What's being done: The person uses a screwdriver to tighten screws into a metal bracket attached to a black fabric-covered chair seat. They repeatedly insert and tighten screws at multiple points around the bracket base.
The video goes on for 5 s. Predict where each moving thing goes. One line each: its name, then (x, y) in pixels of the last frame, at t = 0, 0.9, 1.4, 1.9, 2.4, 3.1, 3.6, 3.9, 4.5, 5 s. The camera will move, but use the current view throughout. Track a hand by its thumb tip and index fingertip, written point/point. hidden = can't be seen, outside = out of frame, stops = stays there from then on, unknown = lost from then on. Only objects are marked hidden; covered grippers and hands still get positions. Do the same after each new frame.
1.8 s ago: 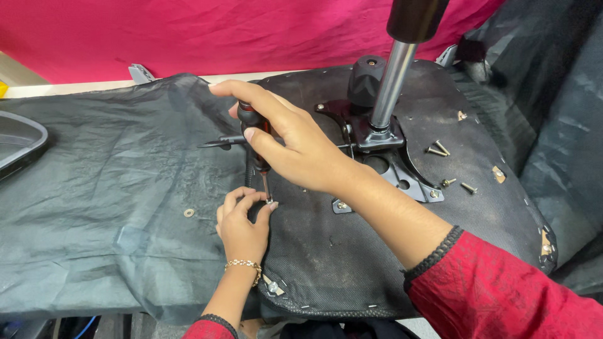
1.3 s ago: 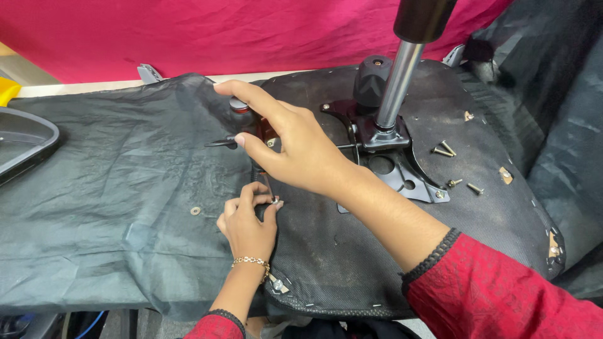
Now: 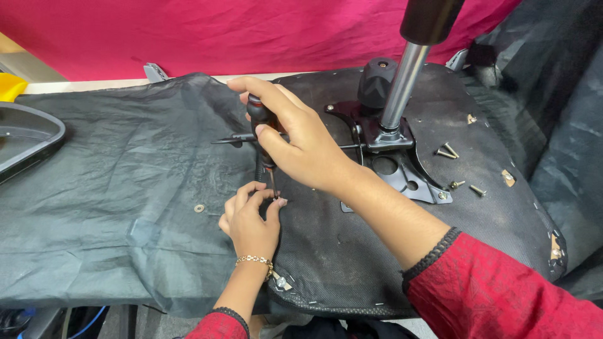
red and black screwdriver: (265, 147) (260, 149) (261, 149) (263, 152) (264, 149) (258, 152) (257, 155) (257, 156) (261, 154) (255, 155)
left hand: (282, 203)/(275, 198) (279, 204)/(278, 195) (280, 204)/(274, 199) (282, 203)/(270, 197) (277, 205)/(277, 196) (244, 167)/(251, 151) (257, 152)/(246, 123) (263, 154)/(255, 132) (264, 153)/(253, 127) (264, 157)/(254, 134)
right hand: (260, 132)/(233, 84) (247, 132)/(230, 91) (240, 143)/(234, 96) (252, 133)/(239, 101) (257, 135)/(237, 93) (241, 134)/(228, 95) (242, 139)/(235, 100) (237, 149)/(252, 116) (248, 151)/(250, 115) (253, 151)/(246, 117)

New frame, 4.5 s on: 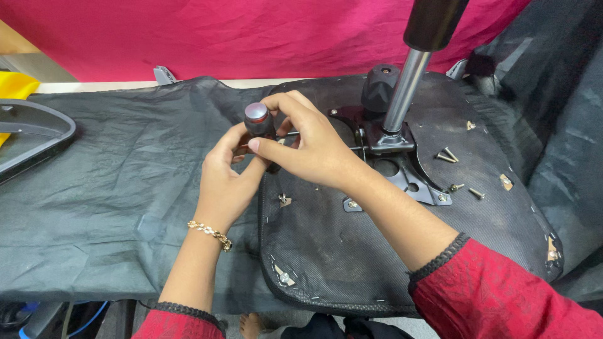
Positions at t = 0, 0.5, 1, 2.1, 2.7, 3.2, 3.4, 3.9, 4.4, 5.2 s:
left hand: (270, 152)/(260, 126) (270, 156)/(260, 133) (272, 154)/(268, 135) (277, 164)/(261, 143) (275, 159)/(276, 143) (272, 159)/(271, 143) (273, 160)/(267, 144) (273, 164)/(262, 148) (266, 153)/(264, 143) (269, 162)/(271, 146)
right hand: (255, 149)/(258, 114) (260, 148)/(255, 116) (249, 144)/(251, 122) (250, 149)/(264, 113) (250, 156)/(264, 116) (252, 150)/(257, 116) (251, 152)/(262, 125) (248, 152)/(265, 126) (257, 148)/(256, 115) (245, 156)/(254, 111)

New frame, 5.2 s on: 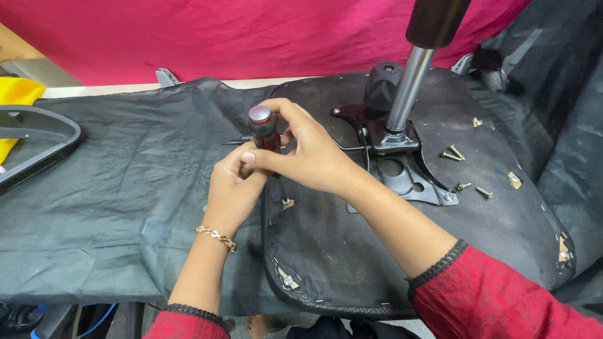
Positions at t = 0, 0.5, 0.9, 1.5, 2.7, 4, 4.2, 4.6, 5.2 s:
left hand: (270, 164)/(272, 148) (270, 162)/(270, 148) (268, 168)/(267, 156) (275, 167)/(261, 146) (289, 167)/(277, 152) (277, 158)/(267, 140) (280, 161)/(275, 146) stops
right hand: (246, 160)/(254, 114) (247, 150)/(255, 110) (249, 161)/(254, 127) (256, 155)/(253, 118) (251, 160)/(270, 125) (257, 144)/(258, 107) (253, 151)/(264, 115) (258, 144)/(259, 105) (257, 153)/(270, 123)

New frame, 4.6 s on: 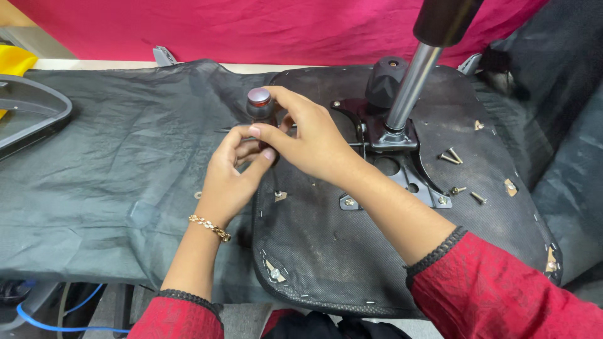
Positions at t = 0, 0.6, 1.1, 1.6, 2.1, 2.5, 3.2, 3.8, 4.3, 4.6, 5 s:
small silver screw: (278, 194) (273, 187) (271, 186) (274, 186) (268, 185) (268, 186) (270, 189) stops
left hand: (273, 153)/(265, 136) (272, 155)/(272, 130) (275, 148)/(275, 131) (275, 155)/(263, 132) (272, 155)/(274, 130) (268, 149)/(269, 135) (275, 156)/(277, 136) (263, 148)/(267, 132) (262, 144)/(276, 140) (270, 148)/(275, 134) (273, 153)/(269, 141)
right hand: (252, 132)/(255, 92) (251, 141)/(266, 111) (251, 134)/(266, 106) (260, 130)/(257, 99) (248, 132)/(245, 105) (259, 140)/(254, 105) (251, 142)/(258, 111) (248, 132)/(252, 104) (250, 133)/(253, 101) (249, 136)/(250, 106) (242, 146)/(274, 119)

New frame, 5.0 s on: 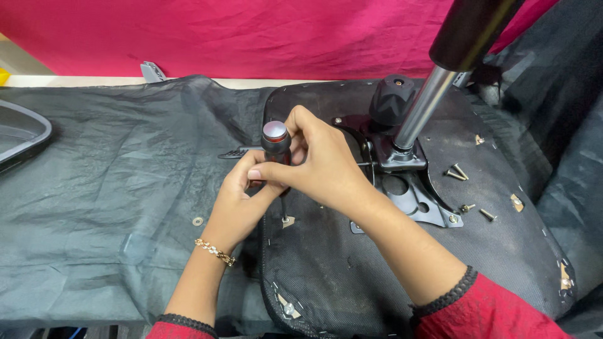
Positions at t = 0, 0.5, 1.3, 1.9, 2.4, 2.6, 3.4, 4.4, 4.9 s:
red and black screwdriver: (280, 171) (294, 169) (286, 168) (287, 166) (286, 171) (281, 168) (289, 176) (298, 169) (309, 169)
left hand: (286, 178)/(281, 165) (292, 221)/(282, 202) (289, 221)/(285, 206) (284, 179)/(279, 162) (290, 178)/(284, 161) (281, 171)/(284, 160) (303, 192)/(286, 160) (261, 177)/(272, 168) (272, 184)/(280, 173)
right hand: (257, 174)/(288, 144) (268, 163)/(304, 139) (256, 167)/(283, 134) (265, 160)/(271, 127) (262, 175)/(288, 146) (276, 165)/(264, 131) (272, 178)/(298, 150) (291, 173)/(279, 126) (281, 162)/(300, 130)

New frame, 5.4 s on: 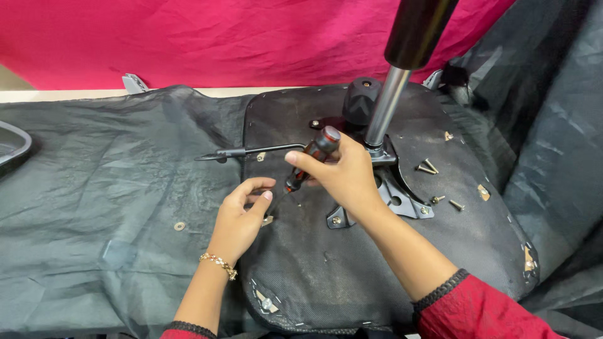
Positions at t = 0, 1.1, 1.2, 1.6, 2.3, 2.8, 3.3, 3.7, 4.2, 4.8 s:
red and black screwdriver: (300, 173) (401, 150) (401, 150) (403, 149) (404, 139) (401, 139) (391, 138) (384, 138) (386, 127) (377, 117)
long silver screw: (425, 169) (425, 169) (425, 169) (425, 169) (328, 149) (295, 154) (270, 149) (274, 134) (286, 110) hidden
left hand: (270, 195)/(273, 184) (309, 167)/(313, 159) (312, 169)/(316, 160) (324, 168)/(330, 147) (318, 153)/(322, 147) (282, 159)/(290, 153) (266, 155)/(260, 151) (270, 144)/(270, 137) (286, 120)/(286, 112) (285, 138)/(290, 133)
right hand: (292, 155)/(308, 154) (441, 124)/(428, 139) (442, 124)/(429, 139) (446, 125)/(431, 142) (456, 117)/(438, 134) (451, 115)/(435, 131) (438, 115)/(424, 126) (430, 116)/(417, 128) (433, 106)/(420, 119) (412, 101)/(407, 106)

